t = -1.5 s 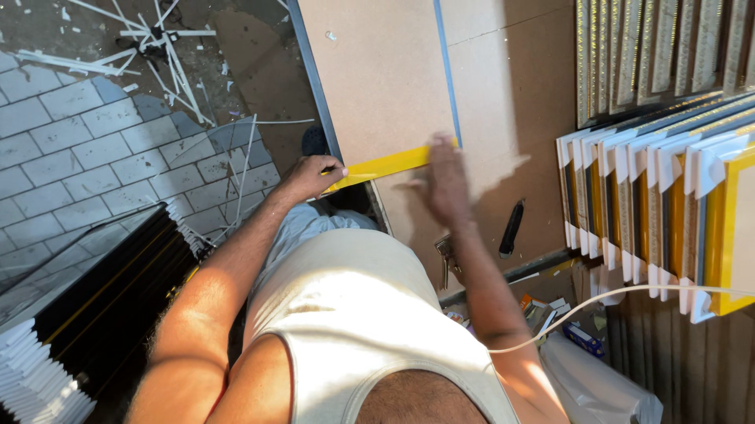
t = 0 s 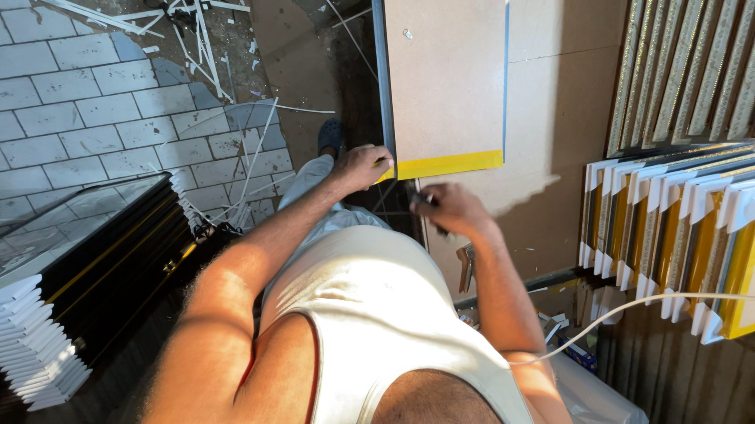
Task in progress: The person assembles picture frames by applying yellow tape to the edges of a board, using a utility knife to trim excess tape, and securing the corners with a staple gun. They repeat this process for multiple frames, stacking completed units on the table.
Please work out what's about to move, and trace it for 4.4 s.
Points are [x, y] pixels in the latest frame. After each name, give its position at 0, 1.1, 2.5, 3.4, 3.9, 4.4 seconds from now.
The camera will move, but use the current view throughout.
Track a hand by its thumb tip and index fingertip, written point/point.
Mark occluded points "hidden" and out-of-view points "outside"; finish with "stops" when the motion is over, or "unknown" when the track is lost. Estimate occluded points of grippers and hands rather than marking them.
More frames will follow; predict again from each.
yellow tape roll: [377, 168] [403, 131] [460, 139] outside outside outside
black utility knife: [419, 200] [494, 76] stops
left hand: [391, 163]/[389, 162] [414, 166]/[422, 148] [463, 156]/[475, 138] outside outside outside
right hand: [413, 206]/[422, 199] [492, 150]/[475, 134] [460, 156]/[482, 146] [408, 202]/[409, 203] [422, 185]/[420, 187] [424, 180]/[421, 184]

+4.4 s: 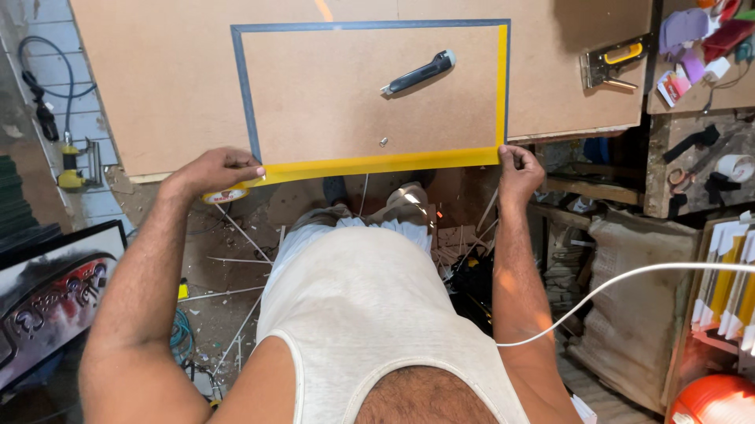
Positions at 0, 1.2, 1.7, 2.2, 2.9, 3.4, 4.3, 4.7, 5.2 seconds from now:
yellow tape roll: [226, 188] [280, 203] [275, 198] [290, 184] [290, 187] [269, 206] [284, 155] [293, 158] [300, 159]
black utility knife: [419, 74] [419, 74] [419, 74] [369, 104] [318, 181] [348, 83] [367, 84] stops
left hand: [266, 173]/[257, 177] [312, 184]/[307, 180] [308, 183]/[301, 186] [306, 180]/[299, 176] [302, 176]/[302, 170] [285, 201]/[281, 184] [326, 182]/[312, 155] [327, 177]/[319, 157] [333, 179]/[323, 154]
right hand: [504, 141]/[506, 144] [323, 219]/[313, 179] [512, 114]/[559, 87] [368, 111]/[365, 95] [303, 195]/[309, 187] [338, 111]/[333, 86] [390, 162]/[375, 150] [525, 123]/[508, 113] [399, 158]/[382, 147]

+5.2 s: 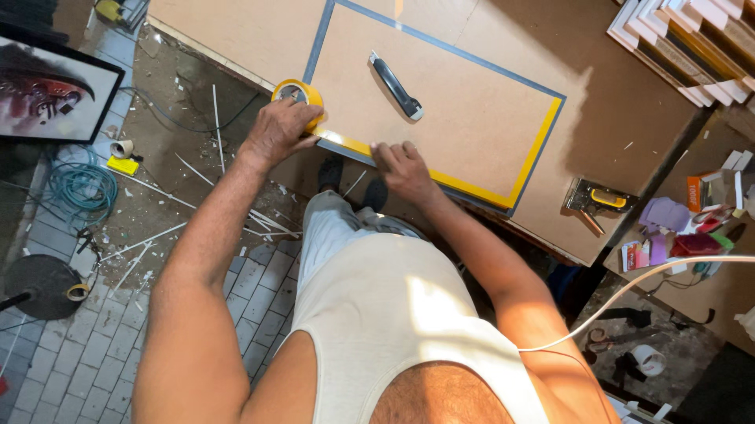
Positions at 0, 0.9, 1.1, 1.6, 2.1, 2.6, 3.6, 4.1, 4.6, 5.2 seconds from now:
yellow tape roll: [297, 102] [294, 98] [292, 97] [272, 109] [239, 108] [283, 141] [289, 130] [283, 129] [291, 128] [290, 128]
black utility knife: [396, 87] [396, 87] [396, 87] [396, 87] [396, 87] [396, 87] [396, 87] [396, 87] [359, 104] [318, 133]
left hand: [315, 140]/[319, 111] [302, 127]/[315, 109] [299, 120]/[313, 108] [284, 111]/[281, 92] [261, 108]/[245, 81] [296, 139]/[288, 133] [297, 120]/[298, 123] stops
right hand: [379, 159]/[370, 139] [495, 214]/[503, 200] [479, 225]/[492, 211] [343, 126]/[344, 108] [277, 100]/[283, 97] outside outside [288, 112]/[286, 52] [339, 114]/[347, 97] [309, 139]/[311, 122]

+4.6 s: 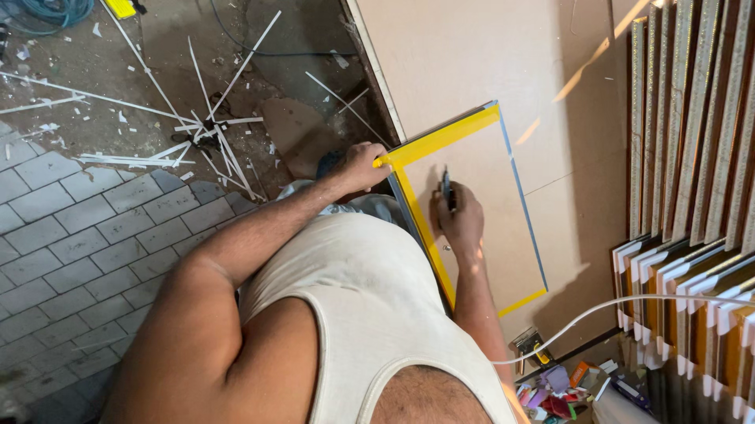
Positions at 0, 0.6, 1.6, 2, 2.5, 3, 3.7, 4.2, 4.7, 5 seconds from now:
yellow tape roll: [377, 163] [378, 162] [361, 143] [374, 145] [377, 150] [388, 147] [523, 249] [517, 231] [503, 169] [506, 173]
black utility knife: [448, 192] [400, 186] [474, 211] stops
left hand: [389, 166]/[384, 160] [391, 164]/[385, 160] [379, 157]/[368, 129] [400, 165]/[393, 140] [399, 160]/[387, 136] [413, 165]/[406, 140] [515, 275]/[540, 265] [515, 248]/[528, 234] [504, 172]/[505, 169] [505, 173]/[505, 172]
right hand: [437, 197]/[449, 186] [399, 195]/[408, 182] [435, 182]/[431, 167] [440, 148]/[437, 136] [462, 124]/[468, 117] [413, 185]/[434, 161] [513, 264]/[524, 259] [530, 298]/[528, 298] [544, 303]/[541, 303] [544, 304]/[542, 304]

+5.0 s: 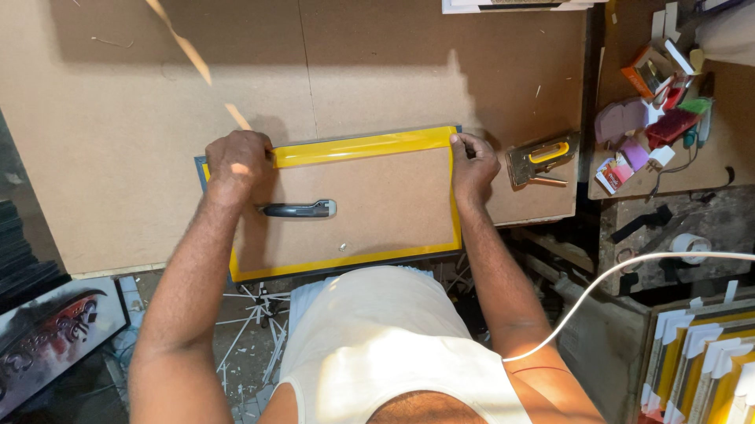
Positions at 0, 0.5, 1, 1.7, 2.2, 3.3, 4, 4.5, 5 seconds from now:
yellow tape roll: [267, 157] [270, 156] [272, 153] [180, 155] [203, 158] [207, 156] [200, 157] [196, 158] [130, 152]
black utility knife: [298, 210] [298, 210] [298, 210] [298, 210] [298, 210] [298, 210] [223, 192] [217, 190] [263, 208]
left hand: [263, 161]/[268, 153] [261, 156]/[259, 153] [267, 154]/[263, 149] [182, 170]/[180, 162] [195, 169]/[204, 159] [195, 164]/[204, 157] [193, 169]/[199, 158] [190, 169]/[197, 156] [148, 147]/[149, 143]
right hand: [455, 138]/[458, 137] [447, 146]/[476, 125] [377, 175]/[421, 135] [382, 163]/[432, 128] [378, 161]/[429, 127] [166, 226]/[206, 162] [204, 196]/[222, 193] [194, 194]/[217, 195] [247, 224]/[261, 203]

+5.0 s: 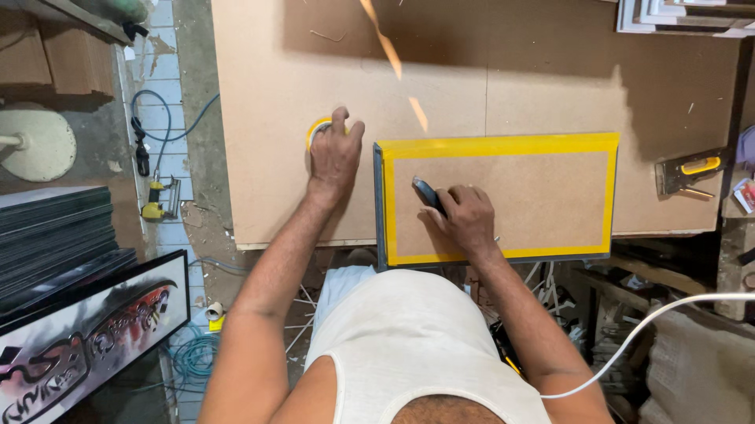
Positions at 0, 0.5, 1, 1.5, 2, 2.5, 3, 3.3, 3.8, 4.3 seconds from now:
picture frame with brown backing board: [495, 200] [495, 200] [495, 200] [495, 200] [495, 200] [495, 200] [495, 200] [495, 200] [495, 200] [568, 209]
black utility knife: [431, 198] [437, 207] [437, 207] [437, 207] [437, 207] [437, 207] [437, 195] [571, 176] [664, 109] [664, 109]
left hand: [350, 131]/[355, 128] [415, 162]/[416, 150] [415, 156]/[414, 147] [415, 152]/[413, 145] [416, 151]/[411, 149] [418, 155]/[402, 147] [445, 183]/[413, 179] [594, 188]/[546, 160] [532, 243]/[556, 214] [645, 232]/[660, 203]
right hand: [425, 210]/[440, 191] [432, 175]/[431, 152] [590, 153]/[594, 143] [471, 163]/[473, 146] [608, 148]/[616, 139] [613, 149]/[632, 128] [706, 164]/[750, 139] outside outside outside

